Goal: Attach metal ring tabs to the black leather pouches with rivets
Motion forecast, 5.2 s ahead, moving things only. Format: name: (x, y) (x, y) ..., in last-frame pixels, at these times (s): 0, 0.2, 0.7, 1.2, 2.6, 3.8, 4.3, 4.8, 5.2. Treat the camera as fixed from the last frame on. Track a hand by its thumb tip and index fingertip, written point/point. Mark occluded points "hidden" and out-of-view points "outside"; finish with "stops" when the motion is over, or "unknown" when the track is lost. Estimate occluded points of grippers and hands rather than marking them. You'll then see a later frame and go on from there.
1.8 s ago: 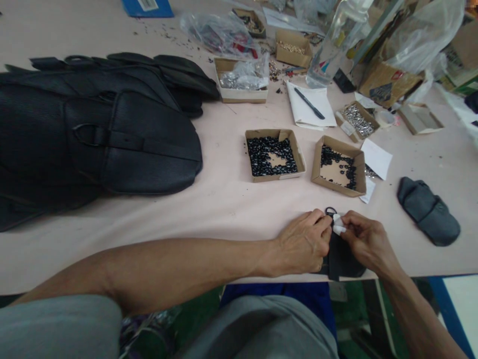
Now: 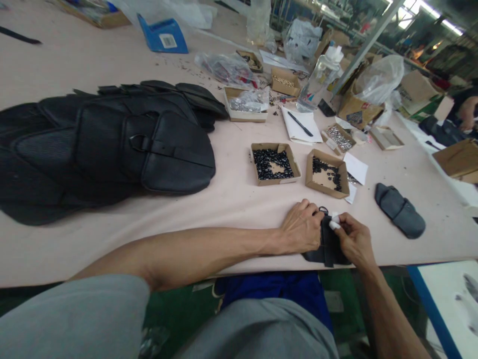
left hand: (321, 232)/(321, 221) (320, 230)/(318, 216) (339, 232)/(328, 231) (335, 229)/(326, 228) (325, 232)/(320, 232) (323, 232)/(323, 219) stops
right hand: (332, 225)/(334, 225) (336, 225)/(337, 221) (347, 226)/(345, 222) (342, 229)/(340, 227) (333, 229)/(335, 211) (333, 224)/(332, 224) (335, 222)/(330, 222) (334, 222)/(333, 224) (331, 218)/(335, 216)

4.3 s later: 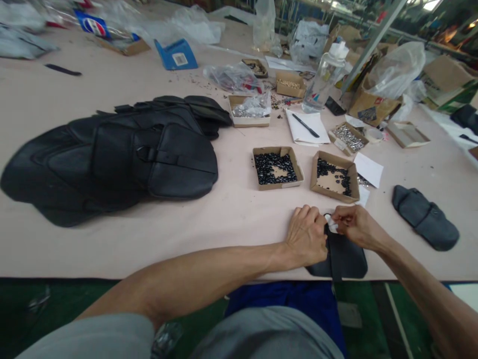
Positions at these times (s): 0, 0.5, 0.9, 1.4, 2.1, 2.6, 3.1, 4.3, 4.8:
right hand: (341, 229)/(337, 229) (341, 229)/(340, 231) (338, 224)/(342, 223) (337, 228)/(338, 228) (340, 232)/(343, 233) (339, 230)/(344, 228) (340, 228)/(342, 228) (342, 227)/(340, 230) (336, 228)/(347, 223)

